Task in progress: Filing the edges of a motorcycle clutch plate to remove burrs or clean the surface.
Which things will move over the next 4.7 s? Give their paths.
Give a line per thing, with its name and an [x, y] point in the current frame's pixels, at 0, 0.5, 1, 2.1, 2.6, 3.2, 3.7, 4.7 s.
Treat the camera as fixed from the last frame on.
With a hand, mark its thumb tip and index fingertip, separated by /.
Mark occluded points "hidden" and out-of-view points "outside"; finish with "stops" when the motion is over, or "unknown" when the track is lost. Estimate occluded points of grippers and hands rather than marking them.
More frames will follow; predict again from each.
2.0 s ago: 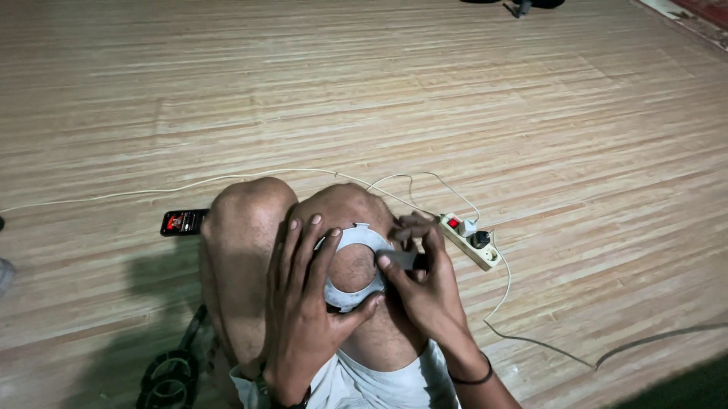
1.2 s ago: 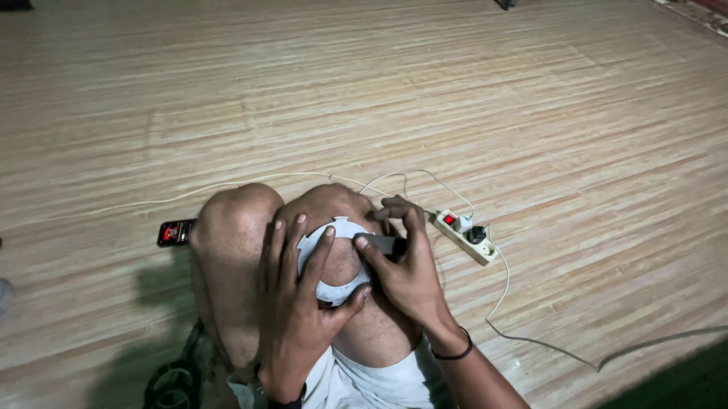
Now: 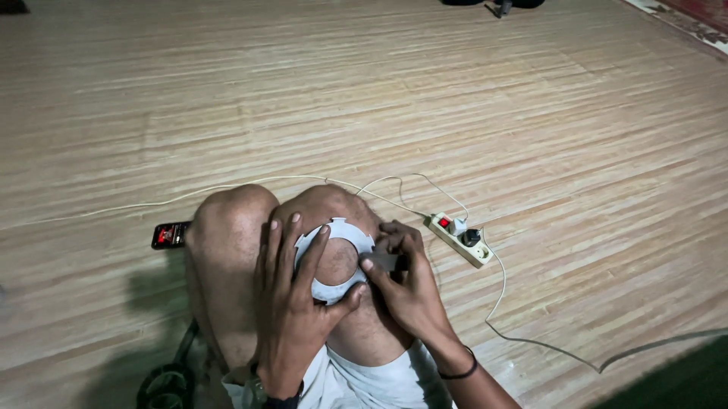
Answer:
small gray piece of sandpaper: [380, 262] [437, 78] hidden [378, 246] [371, 270] [363, 234] [356, 227] [363, 242]
left hand: [364, 289]/[326, 230] [374, 289]/[332, 236] [376, 295]/[347, 242] [372, 290]/[323, 230] [366, 290]/[321, 230] [367, 289]/[321, 226] [362, 293]/[319, 226] [366, 296]/[305, 225]
right hand: [363, 266]/[377, 255] [443, 78]/[470, 42] unknown

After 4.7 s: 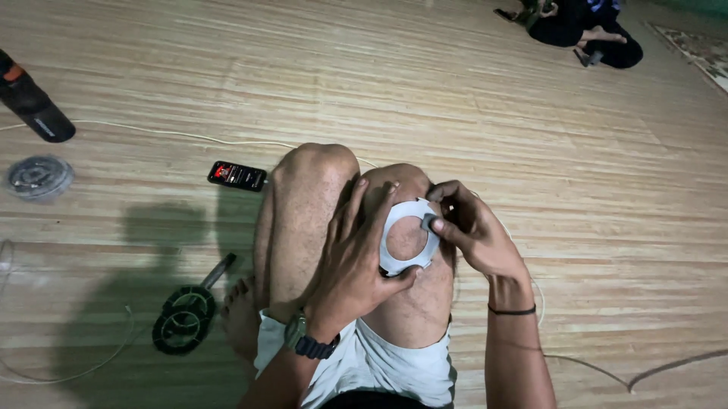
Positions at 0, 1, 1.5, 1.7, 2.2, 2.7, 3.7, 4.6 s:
small gray piece of sandpaper: [431, 222] [429, 213] [438, 222] [439, 224] [431, 224] [436, 239] [433, 226] [429, 240]
left hand: [418, 273]/[390, 186] [419, 264]/[388, 198] [416, 274]/[390, 203] [418, 265]/[391, 202] [415, 273]/[386, 196] [408, 286]/[388, 209] [426, 275]/[398, 199] [425, 268]/[394, 194]
right hand: [430, 222]/[430, 201] [430, 220]/[434, 227] [433, 224]/[442, 239] [434, 227]/[443, 242] [430, 230]/[450, 204] [435, 246]/[443, 243] [433, 233]/[442, 217] [428, 245]/[444, 217]

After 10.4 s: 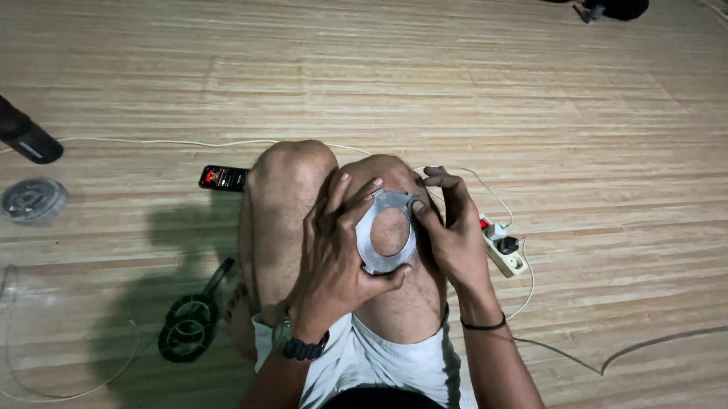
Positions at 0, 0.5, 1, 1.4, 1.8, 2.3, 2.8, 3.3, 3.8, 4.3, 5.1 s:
silver ring-shaped clutch plate: [389, 232] [389, 231] [389, 231] [391, 235] [389, 226] [394, 236] [403, 225] [386, 226] [391, 226] [392, 226] [387, 221]
small gray piece of sandpaper: [417, 203] [419, 203] [423, 216] [422, 208] [401, 188] [418, 214] [438, 233] [424, 259] [438, 239] [426, 244] [419, 234]
left hand: [415, 268]/[372, 197] [412, 267]/[373, 195] [412, 271]/[374, 195] [412, 273]/[375, 197] [405, 271]/[377, 190] [407, 280]/[382, 193] [374, 249]/[351, 203] [402, 260]/[348, 197] [412, 252]/[365, 184] [412, 253]/[366, 203] [407, 247]/[360, 202]
right hand: [419, 213]/[425, 188] [419, 211]/[426, 189] [422, 219]/[428, 201] [421, 214]/[425, 186] [404, 197]/[408, 179] [418, 220]/[420, 210] [439, 242]/[438, 238] [430, 265]/[432, 265] [439, 243]/[455, 238] [425, 243]/[445, 252] [418, 236]/[439, 246]

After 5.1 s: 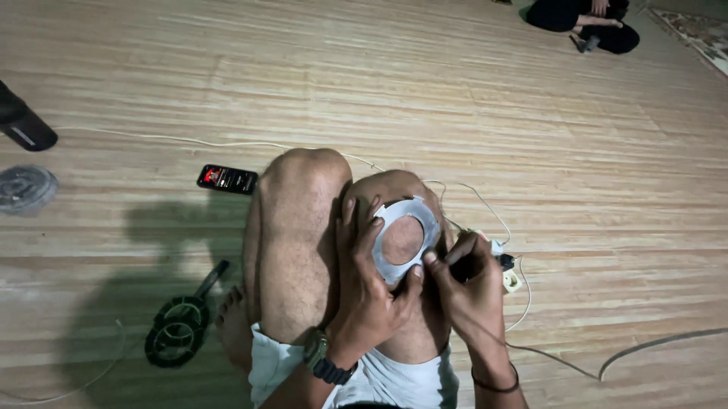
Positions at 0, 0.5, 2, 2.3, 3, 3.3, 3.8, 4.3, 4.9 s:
silver ring-shaped clutch plate: [403, 240] [403, 239] [373, 282] [375, 284] [364, 276] [365, 276] [366, 272] [360, 293] [363, 296]
small gray piece of sandpaper: [430, 254] [431, 238] [412, 275] [406, 280] [386, 298] [387, 303] [383, 309] [368, 324] [385, 318]
left hand: [420, 268]/[378, 219] [418, 268]/[382, 220] [330, 310]/[369, 274] [330, 324]/[360, 257] [302, 294]/[333, 255] [302, 274]/[352, 236] [311, 263]/[357, 227] [312, 321]/[336, 293] [314, 331]/[330, 342]
right hand: [428, 256]/[450, 268] [430, 242]/[454, 249] [405, 275]/[411, 272] [405, 278]/[410, 281] [381, 298]/[400, 264] [383, 304]/[401, 276] [374, 310]/[391, 260] [352, 340]/[392, 245] [356, 337]/[420, 238]

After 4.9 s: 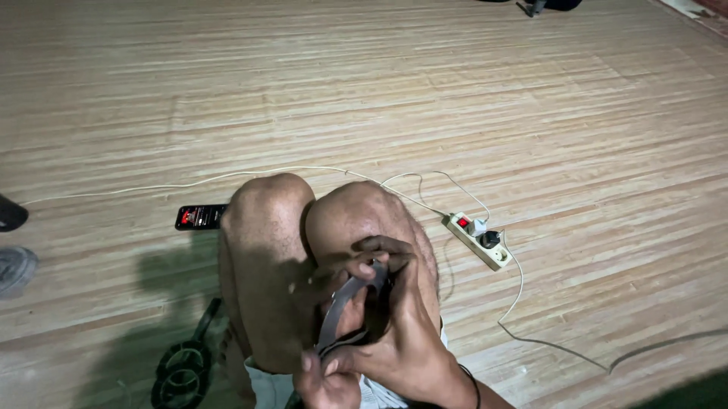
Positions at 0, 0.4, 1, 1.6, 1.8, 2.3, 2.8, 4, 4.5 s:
silver ring-shaped clutch plate: [350, 307] [349, 311] [345, 323] [361, 321] [354, 321] [346, 336] [368, 337] [355, 342] [351, 326]
small gray piece of sandpaper: [345, 344] [347, 347] [378, 289] [353, 320] [374, 285] [369, 295] [346, 327] [345, 321] [399, 281]
right hand: [317, 371]/[370, 252] [336, 347]/[376, 265] [367, 295]/[379, 287] [348, 322]/[362, 279] [371, 285]/[371, 268] [364, 296]/[365, 286] [341, 344]/[363, 266] [341, 330]/[347, 305] [403, 271]/[395, 270]

